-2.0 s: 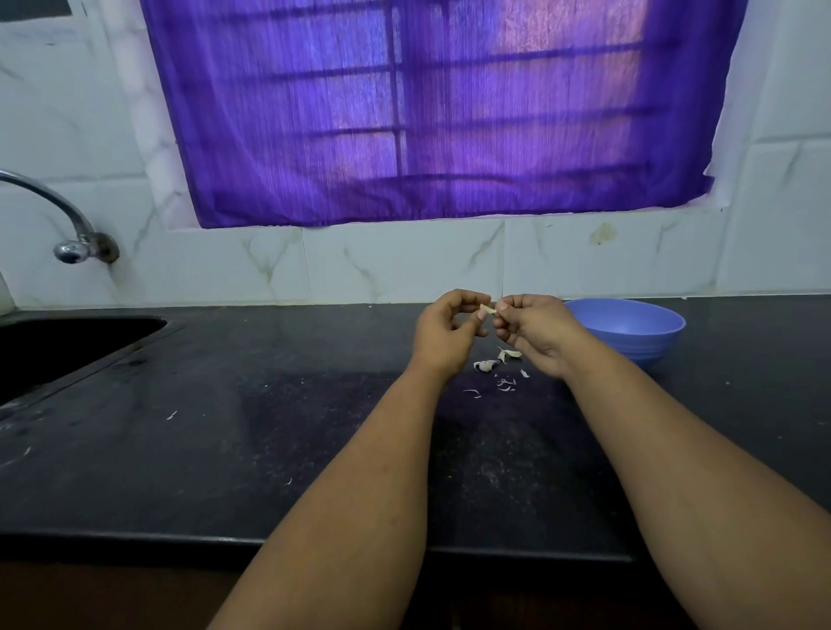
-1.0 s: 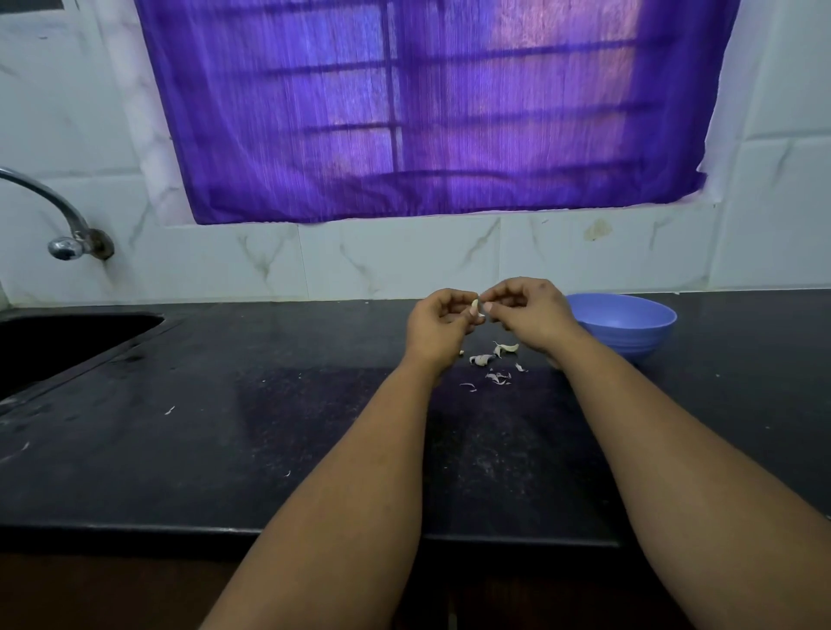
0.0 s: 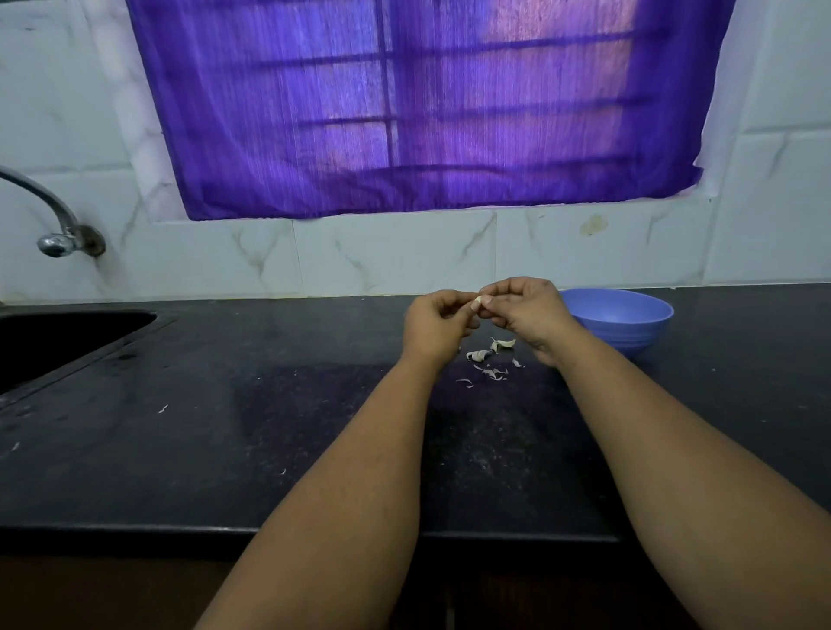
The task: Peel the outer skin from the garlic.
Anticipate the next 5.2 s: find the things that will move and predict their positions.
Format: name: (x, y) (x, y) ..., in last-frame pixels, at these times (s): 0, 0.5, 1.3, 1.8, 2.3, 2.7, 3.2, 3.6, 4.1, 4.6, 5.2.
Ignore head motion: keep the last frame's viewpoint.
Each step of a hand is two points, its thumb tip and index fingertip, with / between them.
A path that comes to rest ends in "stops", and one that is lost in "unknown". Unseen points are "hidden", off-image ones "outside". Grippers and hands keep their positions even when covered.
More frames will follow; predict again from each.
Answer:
right hand: (481, 300)/(482, 298) (482, 297)/(494, 281) (476, 303)/(483, 296) (476, 303)/(480, 303) (482, 306)/(488, 302) (489, 302)/(483, 296) (471, 309)/(478, 308) (488, 296)/(479, 303) (466, 305)/(471, 305) (473, 300)/(475, 304) (481, 302)/(481, 308)

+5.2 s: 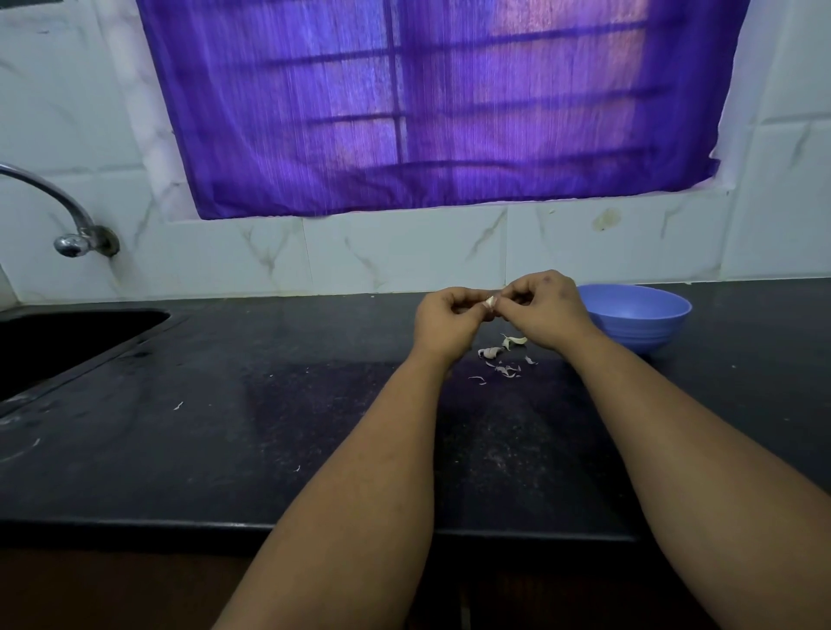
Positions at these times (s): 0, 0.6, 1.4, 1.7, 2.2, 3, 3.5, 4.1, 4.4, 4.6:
left hand: (485, 307)/(489, 301) (492, 307)/(494, 305) (483, 309)/(489, 301) (490, 306)/(496, 300) (484, 298)/(492, 295) (488, 300)/(492, 297) (488, 298)/(493, 294) (490, 295)/(485, 284) stops
right hand: (494, 298)/(493, 304) (495, 298)/(498, 306) (493, 296)/(496, 301) (501, 294)/(501, 303) (512, 284)/(499, 297) (491, 302)/(497, 297) (491, 299)/(498, 294) (491, 291)/(492, 295) (496, 287)/(495, 290) (507, 293)/(505, 297)

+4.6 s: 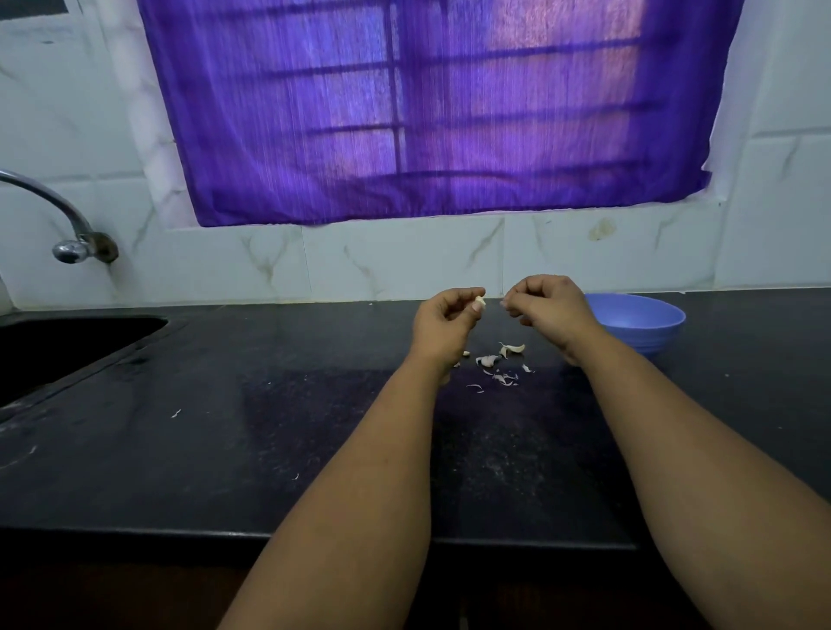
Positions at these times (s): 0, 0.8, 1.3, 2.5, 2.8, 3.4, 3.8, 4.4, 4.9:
garlic clove: (480, 300) (489, 316) (492, 310) (488, 302) (488, 303) (488, 305) (488, 300) (488, 309) (486, 308)
left hand: (478, 305)/(481, 294) (486, 313)/(486, 309) (495, 321)/(489, 308) (490, 310)/(483, 302) (491, 313)/(486, 304) (489, 314)/(486, 308) (490, 314)/(488, 301) (489, 311)/(493, 309) (490, 311)/(490, 310)
right hand: (505, 302)/(503, 306) (488, 312)/(493, 309) (505, 299)/(501, 302) (493, 302)/(499, 280) (493, 304)/(504, 278) (492, 302)/(512, 274) (500, 299)/(492, 294) (489, 308)/(494, 299) (488, 309)/(493, 301)

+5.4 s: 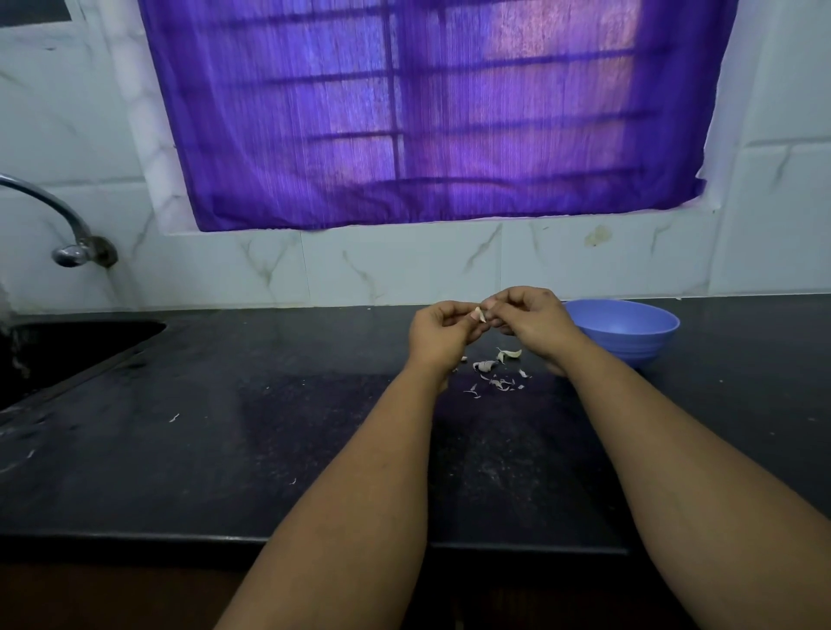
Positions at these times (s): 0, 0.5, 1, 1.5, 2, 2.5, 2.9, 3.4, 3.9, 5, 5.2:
left hand: (479, 315)/(482, 315) (481, 317)/(482, 316) (487, 316)/(487, 317) (483, 326)/(483, 318) (480, 322)/(479, 322) (475, 324)/(474, 330) (471, 319)/(473, 325) (468, 317)/(474, 349) (486, 324)/(478, 330) (461, 314)/(466, 337) (467, 330)/(461, 340)
right hand: (488, 307)/(483, 311) (479, 315)/(482, 312) (485, 315)/(486, 314) (500, 328)/(498, 321) (487, 321)/(483, 315) (484, 323)/(485, 320) (485, 318)/(487, 316) (489, 307)/(493, 312) (487, 320)/(487, 317) stops

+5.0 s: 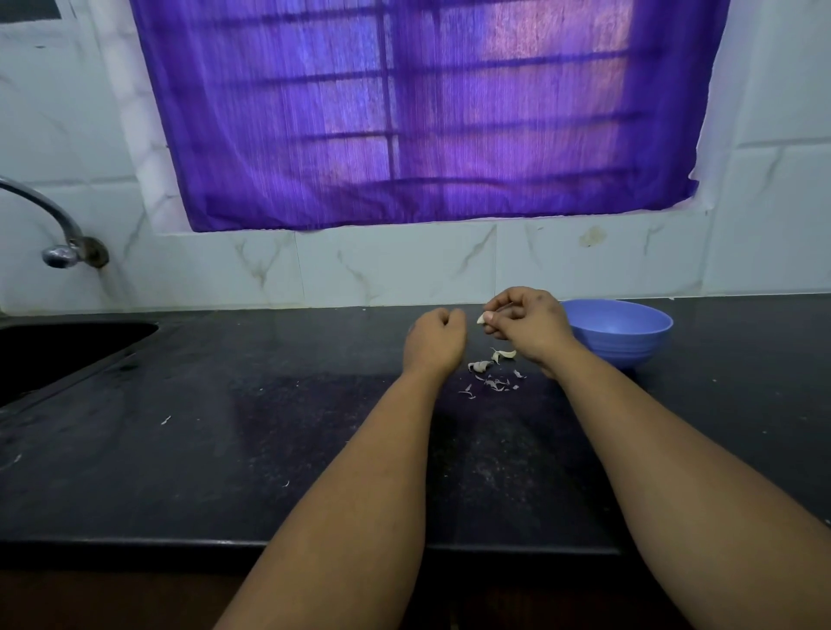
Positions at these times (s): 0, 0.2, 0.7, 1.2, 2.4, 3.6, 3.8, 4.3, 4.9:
garlic clove: (482, 320) (479, 318) (475, 315) (479, 313) (461, 324) (481, 323) (478, 325) (475, 319) (464, 315)
left hand: (456, 314)/(461, 337) (461, 330)/(455, 341) (476, 311)/(460, 323) (479, 309)/(477, 314) (472, 328)/(471, 329) (474, 330)/(454, 340) (458, 343)/(452, 341) (477, 322)/(471, 324) (456, 310)/(460, 328)
right hand: (487, 316)/(487, 313) (484, 316)/(486, 315) (478, 318)/(483, 318) (478, 308)/(476, 311) (492, 334)/(482, 321) (484, 321)/(489, 306) (479, 324)/(485, 309) (480, 320)/(479, 310) (470, 330)/(460, 314)

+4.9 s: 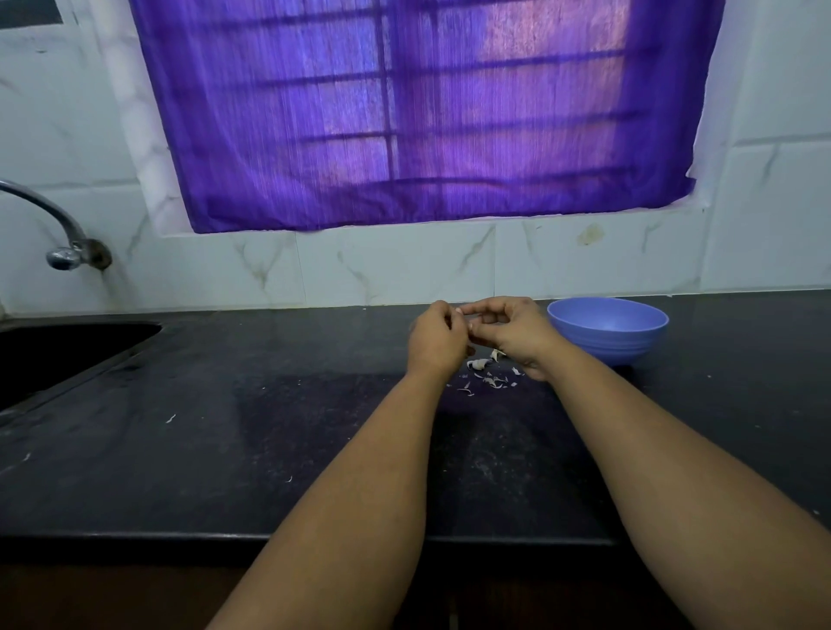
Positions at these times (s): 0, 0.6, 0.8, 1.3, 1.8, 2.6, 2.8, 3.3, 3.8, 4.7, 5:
garlic clove: (500, 353) (500, 353) (500, 353) (500, 353) (500, 353) (500, 353) (500, 353) (496, 353) (486, 333) (470, 334) (468, 342)
left hand: (454, 308)/(459, 326) (468, 310)/(475, 325) (477, 314)/(482, 315) (469, 317)/(472, 322) (472, 316)/(467, 336) (470, 341)/(474, 334) (465, 347)/(467, 341) (433, 347)/(430, 345) (468, 346)/(459, 337) (468, 334)/(464, 341) (468, 348)/(472, 338)
right hand: (469, 328)/(459, 313) (472, 319)/(475, 316) (479, 313)/(481, 314) (477, 308)/(472, 312) (477, 312)/(477, 314) (610, 305)/(589, 286) (586, 285)/(574, 271) (515, 359)/(493, 358) (479, 338)/(483, 330) (471, 323)/(470, 338) (475, 344)/(473, 335)

